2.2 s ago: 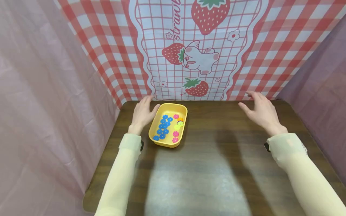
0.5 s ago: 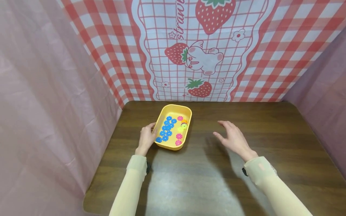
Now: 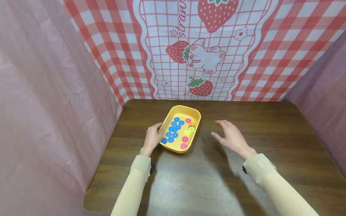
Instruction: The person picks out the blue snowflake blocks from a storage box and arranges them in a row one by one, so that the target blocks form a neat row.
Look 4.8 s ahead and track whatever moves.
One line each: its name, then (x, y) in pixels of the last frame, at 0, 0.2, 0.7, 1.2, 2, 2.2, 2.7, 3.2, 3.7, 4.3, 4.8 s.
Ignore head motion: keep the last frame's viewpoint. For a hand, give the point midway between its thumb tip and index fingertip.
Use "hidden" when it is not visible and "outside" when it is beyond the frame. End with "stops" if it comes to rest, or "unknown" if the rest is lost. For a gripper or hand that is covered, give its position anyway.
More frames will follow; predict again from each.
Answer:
yellow storage box: (180, 129) (182, 129) (188, 133) (193, 138) (195, 146) (196, 147) (196, 148) (195, 148) (196, 148) stops
blue snowflake block: (181, 123) (181, 123) (181, 123) (181, 123) (181, 123) (181, 123) (196, 140) (197, 141) (203, 135) (222, 134) (233, 143)
left hand: (166, 125) (168, 126) (175, 128) (181, 130) (186, 132) (186, 133) (186, 133) (187, 133) (185, 133) stops
right hand: (216, 127) (215, 127) (211, 128) (210, 128) (206, 138) (206, 143) (205, 145) (206, 144) (210, 138) (227, 137) (237, 145)

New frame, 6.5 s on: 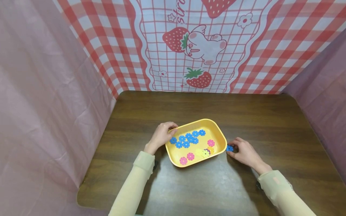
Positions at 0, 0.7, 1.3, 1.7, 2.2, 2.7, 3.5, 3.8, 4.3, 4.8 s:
right hand: (230, 148) (230, 148) (232, 142) (233, 136) (227, 131) (218, 129) (207, 130) (205, 131) (204, 132) (201, 134)

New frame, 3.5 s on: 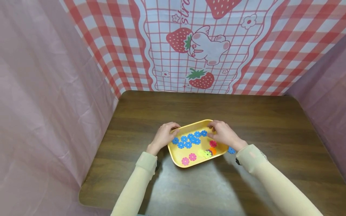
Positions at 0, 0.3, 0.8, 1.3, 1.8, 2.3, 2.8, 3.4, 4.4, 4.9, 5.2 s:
blue snowflake block: (204, 133) (204, 133) (203, 133) (203, 135) (202, 135) (201, 136) (204, 133) (209, 130) (224, 133) (233, 135) (236, 138)
right hand: (210, 131) (207, 132) (206, 132) (204, 135) (203, 136) (203, 136) (205, 133) (211, 131) (225, 134) (233, 135) (237, 138)

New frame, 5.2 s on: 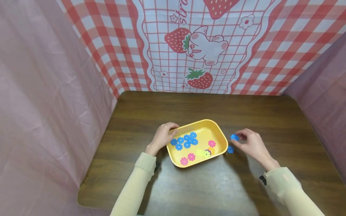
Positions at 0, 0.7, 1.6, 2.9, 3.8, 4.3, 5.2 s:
blue snowflake block: (235, 137) (238, 146) (238, 149) stops
right hand: (236, 138) (239, 146) (239, 149) (242, 143) (228, 132) (219, 129) (199, 135)

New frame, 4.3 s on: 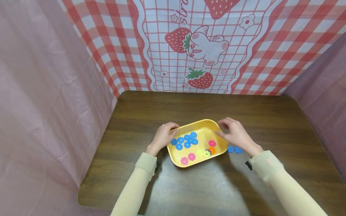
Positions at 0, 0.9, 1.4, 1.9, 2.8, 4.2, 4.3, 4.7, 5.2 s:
blue snowflake block: (191, 140) (191, 140) (191, 140) (192, 139) (192, 140) (206, 133) (208, 133) (215, 133) (228, 134)
right hand: (219, 129) (199, 135) (195, 138) (193, 140) (193, 140) (209, 134) (211, 134) (218, 134) (230, 135)

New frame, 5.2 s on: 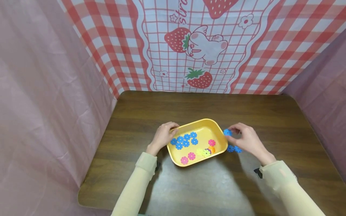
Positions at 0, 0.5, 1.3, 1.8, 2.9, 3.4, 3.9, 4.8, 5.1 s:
blue snowflake block: (228, 133) (237, 137) (245, 144) (245, 147) stops
right hand: (229, 134) (239, 138) (247, 144) (248, 148) (248, 149) (249, 146) (247, 140) (231, 134) (223, 134)

